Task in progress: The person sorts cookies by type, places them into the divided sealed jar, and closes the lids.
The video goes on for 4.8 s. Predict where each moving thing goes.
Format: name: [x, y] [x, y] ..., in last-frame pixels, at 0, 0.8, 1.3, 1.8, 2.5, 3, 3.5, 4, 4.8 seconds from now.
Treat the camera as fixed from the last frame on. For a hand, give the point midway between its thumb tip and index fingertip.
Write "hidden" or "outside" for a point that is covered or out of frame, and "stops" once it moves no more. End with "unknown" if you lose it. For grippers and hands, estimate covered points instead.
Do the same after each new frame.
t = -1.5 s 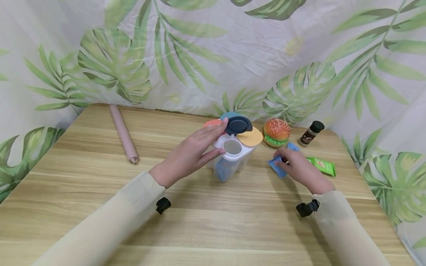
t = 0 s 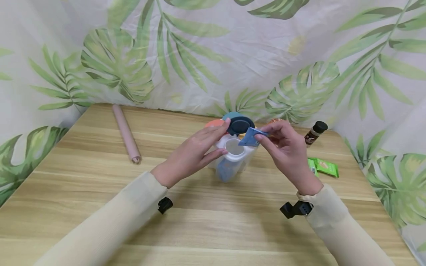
blue cookie packet: [252, 137] [239, 139] [234, 145] [232, 149] [231, 150] hidden hidden hidden hidden
right hand: [251, 135] [238, 137] [229, 145] [226, 150] [226, 153] [223, 158] [238, 151] [278, 142] [287, 148]

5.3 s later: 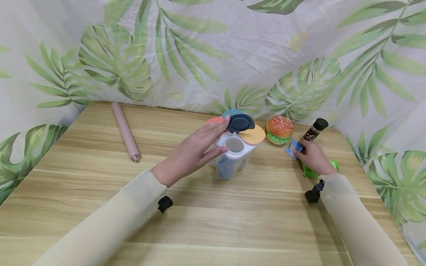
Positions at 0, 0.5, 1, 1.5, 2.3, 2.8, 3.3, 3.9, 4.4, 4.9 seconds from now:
blue cookie packet: [294, 149] [296, 149] [298, 150] [300, 142] [254, 136] [236, 141] [233, 145] [232, 147] [234, 149] [236, 150]
right hand: [287, 145] [286, 146] [289, 146] [292, 138] [248, 135] [233, 140] [231, 147] [230, 149] [229, 151] [246, 118]

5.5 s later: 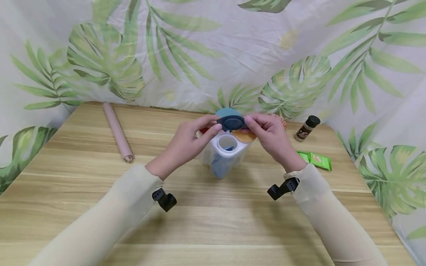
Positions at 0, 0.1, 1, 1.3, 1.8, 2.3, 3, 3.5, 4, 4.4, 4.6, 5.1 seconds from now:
left hand: [214, 125] [215, 125] [215, 137] [215, 141] [213, 144] [213, 145] [213, 144] [213, 145] [212, 146] [212, 146] [212, 146] [196, 127]
right hand: [234, 121] [234, 122] [229, 138] [230, 144] [228, 147] [228, 149] [227, 150] [227, 151] [226, 151] [226, 152] [226, 151] [247, 121]

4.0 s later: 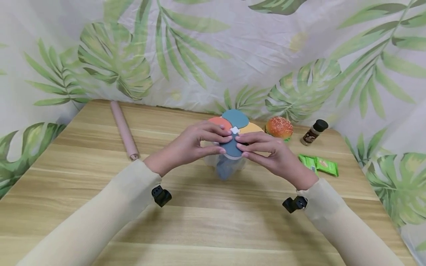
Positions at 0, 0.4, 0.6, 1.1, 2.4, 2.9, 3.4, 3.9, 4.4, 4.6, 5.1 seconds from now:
left hand: [218, 147] [218, 147] [219, 147] [203, 128] [197, 132] [198, 123] [198, 120] [210, 118] [221, 150] stops
right hand: [233, 153] [233, 153] [233, 153] [254, 123] [249, 148] [240, 164] [237, 167] [239, 175] [239, 158] [232, 157] [233, 156]

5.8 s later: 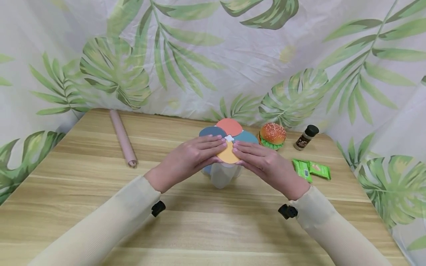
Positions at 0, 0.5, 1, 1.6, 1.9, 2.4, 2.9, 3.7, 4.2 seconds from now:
left hand: [215, 154] [215, 152] [213, 145] stops
right hand: [229, 158] [230, 154] [232, 143] [232, 133] [231, 131] [235, 132] [267, 140] [294, 164] [292, 163]

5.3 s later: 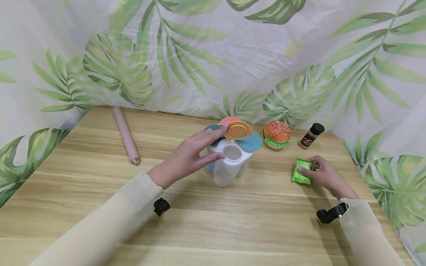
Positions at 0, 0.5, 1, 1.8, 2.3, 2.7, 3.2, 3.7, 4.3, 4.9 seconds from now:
green cookie packet: [302, 171] [294, 155] [276, 135] [241, 137] [236, 143] [233, 146] [229, 152] [227, 162] [224, 173] [224, 173]
right hand: [292, 164] [286, 148] [272, 128] [237, 137] [231, 144] [226, 150] [224, 158] [223, 162] [228, 159] [273, 157]

